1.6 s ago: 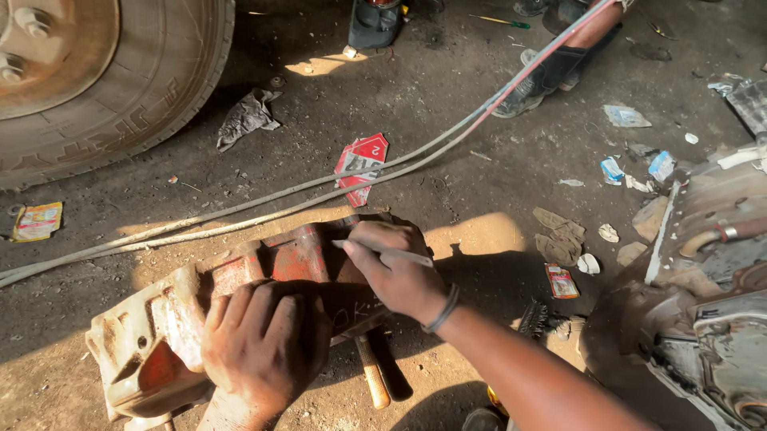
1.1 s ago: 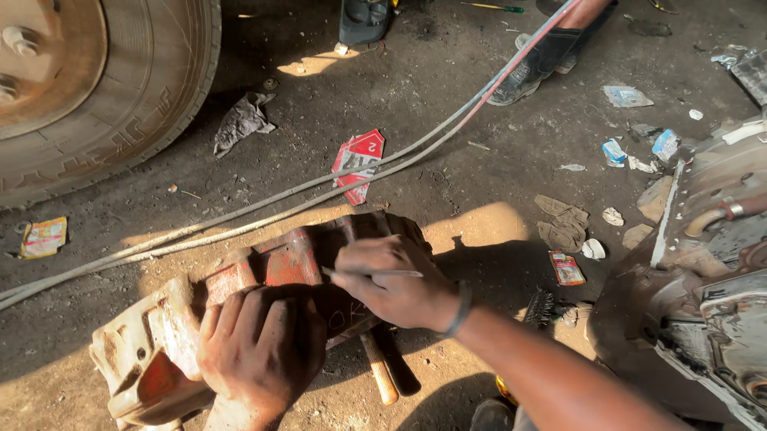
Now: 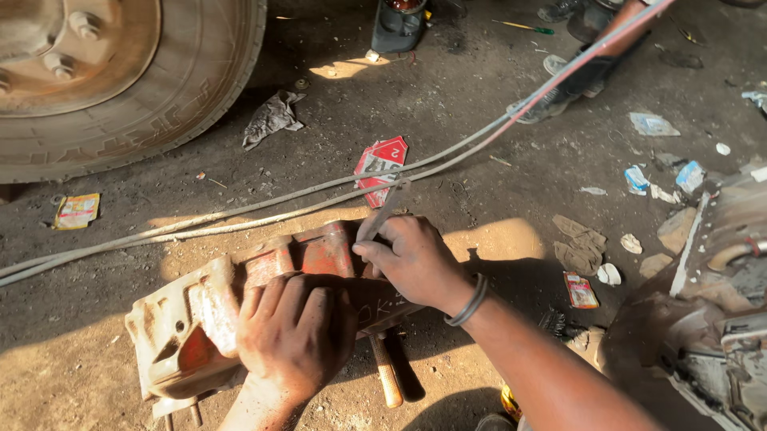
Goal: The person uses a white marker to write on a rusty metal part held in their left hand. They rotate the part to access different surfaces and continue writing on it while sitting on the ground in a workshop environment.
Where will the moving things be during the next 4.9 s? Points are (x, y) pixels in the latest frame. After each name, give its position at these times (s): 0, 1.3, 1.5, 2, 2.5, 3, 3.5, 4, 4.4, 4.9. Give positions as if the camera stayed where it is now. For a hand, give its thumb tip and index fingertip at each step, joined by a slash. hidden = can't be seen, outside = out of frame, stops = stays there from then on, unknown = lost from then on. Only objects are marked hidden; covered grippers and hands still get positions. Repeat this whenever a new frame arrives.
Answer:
rusty red metal engine housing: (285, 305) (278, 303) (278, 304) (277, 305) (286, 304) (298, 292) (294, 307) (279, 309) (274, 314) (271, 317)
thin flat metal scraper blade: (379, 217) (381, 256) (397, 284) (399, 255) (394, 273) (375, 286) (392, 281) (407, 240) (405, 234) (400, 228)
left hand: (343, 292)/(323, 306) (343, 299)/(321, 298) (344, 297)/(323, 298) (339, 291)/(319, 296) (320, 312)/(304, 287) (323, 310)/(311, 291) (334, 308)/(322, 306) (335, 299)/(318, 305) (339, 303)/(318, 310) (340, 305)/(319, 308)
right hand: (358, 248)/(360, 247) (364, 267)/(366, 264) (358, 278)/(363, 276) (361, 252)/(368, 252) (350, 278)/(365, 280) (357, 285)/(360, 285) (359, 267)/(365, 271) (369, 237)/(378, 245) (372, 232)/(382, 249) (369, 230)/(383, 240)

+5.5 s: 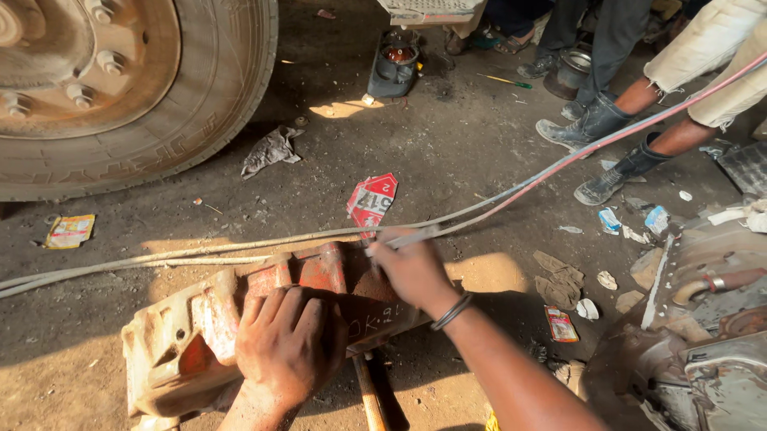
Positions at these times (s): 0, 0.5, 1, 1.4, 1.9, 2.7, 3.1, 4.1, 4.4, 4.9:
thin flat metal scraper blade: (404, 241) (389, 248) (405, 232) (402, 243) (394, 237) (403, 231) (411, 228) (403, 227) (411, 226) (413, 230)
right hand: (367, 250)/(372, 256) (360, 249)/(367, 261) (371, 233)/(369, 239) (369, 234)/(374, 247) (365, 237)/(366, 242) (368, 229)/(370, 240) (385, 227)/(391, 238) (367, 233)/(367, 236) (374, 227)/(380, 238) (382, 227)/(386, 243)

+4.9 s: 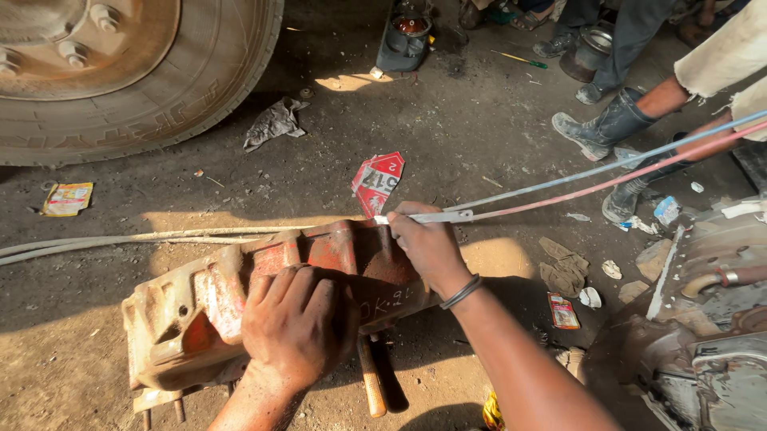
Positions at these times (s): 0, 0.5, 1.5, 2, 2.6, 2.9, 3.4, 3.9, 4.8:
rusty red metal engine housing: (279, 299) (283, 299) (289, 297) (298, 293) (306, 291) (305, 289) (300, 289) (297, 292) (292, 295)
left hand: (348, 296)/(327, 300) (346, 291)/(325, 295) (343, 291)/(326, 292) (340, 289)/(326, 291) (336, 284)/(322, 289) (336, 283)/(321, 294) (334, 280)/(317, 293) (336, 283)/(321, 290) (340, 283)/(324, 293)
right hand: (392, 214)/(396, 231) (388, 219)/(390, 235) (408, 218)/(408, 233) (414, 215)/(415, 227) (406, 217)/(404, 231) (406, 219)/(402, 231) (402, 222)/(402, 237) (406, 222)/(407, 228) (398, 220)/(400, 238)

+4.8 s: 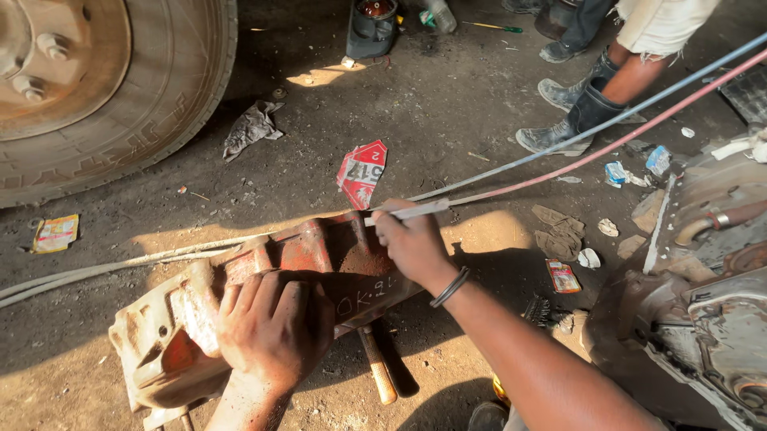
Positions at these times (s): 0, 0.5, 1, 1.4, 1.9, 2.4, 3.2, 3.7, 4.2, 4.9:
rusty red metal engine housing: (268, 304) (261, 304) (258, 306) (254, 308) (251, 307) (257, 304) (252, 303) (251, 301) (254, 300) (263, 298)
thin flat metal scraper blade: (407, 213) (396, 204) (398, 206) (388, 217) (398, 206) (399, 208) (401, 206) (392, 218) (412, 243) (396, 208)
right hand: (375, 213)/(379, 231) (364, 207)/(371, 221) (363, 211)/(365, 228) (364, 209)/(366, 222) (368, 206)/(373, 224) (367, 205)/(371, 223) (367, 209)/(373, 228) (362, 206)/(369, 223) (379, 243)/(390, 257) (367, 212)/(377, 224)

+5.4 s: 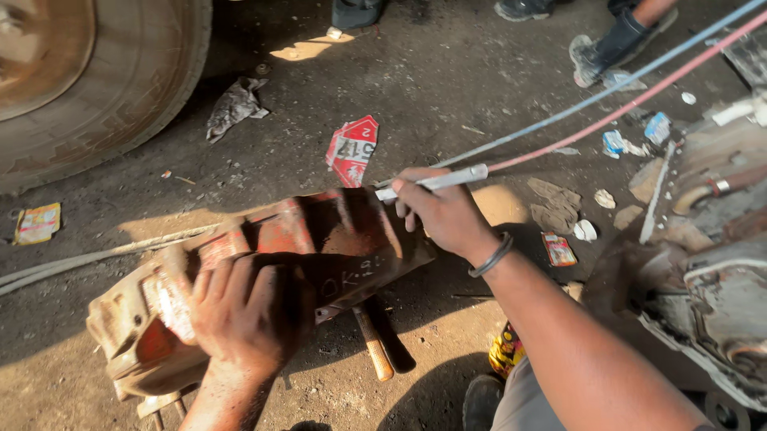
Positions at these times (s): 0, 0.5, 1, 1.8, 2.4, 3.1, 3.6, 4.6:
rusty red metal engine housing: (258, 284) (260, 294) (256, 296) (236, 300) (230, 304) stops
thin flat metal scraper blade: (433, 183) (425, 228) (406, 254) (410, 236) (404, 248) (423, 222) (425, 225) (416, 230)
left hand: (300, 274)/(276, 279) (283, 259)/(266, 244) (272, 257)/(254, 228) (273, 261)/(261, 236) stops
right hand: (394, 188)/(390, 204) (388, 248)/(400, 253) (378, 260)/(394, 269) (391, 261)/(399, 268) (389, 264)/(398, 269) (393, 248)/(403, 254) (396, 248)/(407, 252) (386, 251)/(404, 260)

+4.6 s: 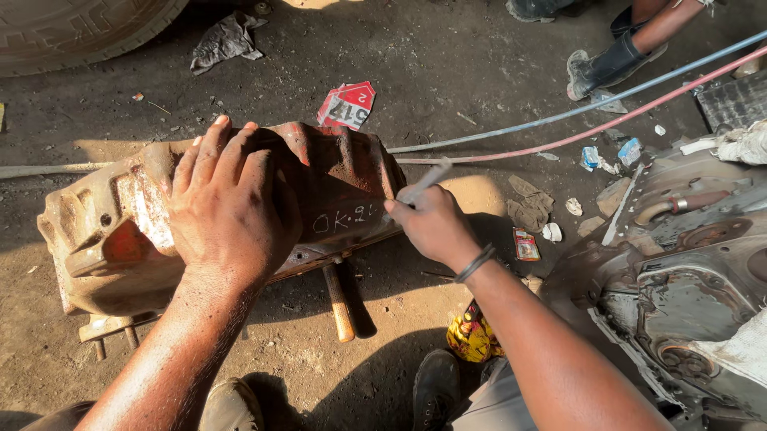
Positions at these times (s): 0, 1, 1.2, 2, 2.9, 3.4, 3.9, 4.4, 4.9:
rusty red metal engine housing: (221, 218) (218, 212) (225, 211) (246, 190) (285, 168) (282, 168) (272, 170) (266, 168) (275, 170)
thin flat metal scraper blade: (419, 188) (423, 178) (444, 168) (457, 137) (405, 175) (376, 152) (400, 164) (419, 176) (385, 213)
left hand: (282, 183)/(264, 151) (283, 180)/(266, 150) (258, 197)/(278, 150) (322, 140)/(269, 70) (316, 74)/(289, 51) (317, 67)/(291, 50) (313, 66)/(283, 48) (310, 67)/(280, 58) (309, 64)/(280, 48)
right hand: (386, 203)/(401, 217) (390, 185)/(394, 200) (403, 166)/(402, 184) (423, 125)/(415, 140) (383, 158)/(373, 162) (369, 133)/(366, 149) (379, 142)/(370, 151) (391, 151)/(382, 160) (364, 181)/(354, 189)

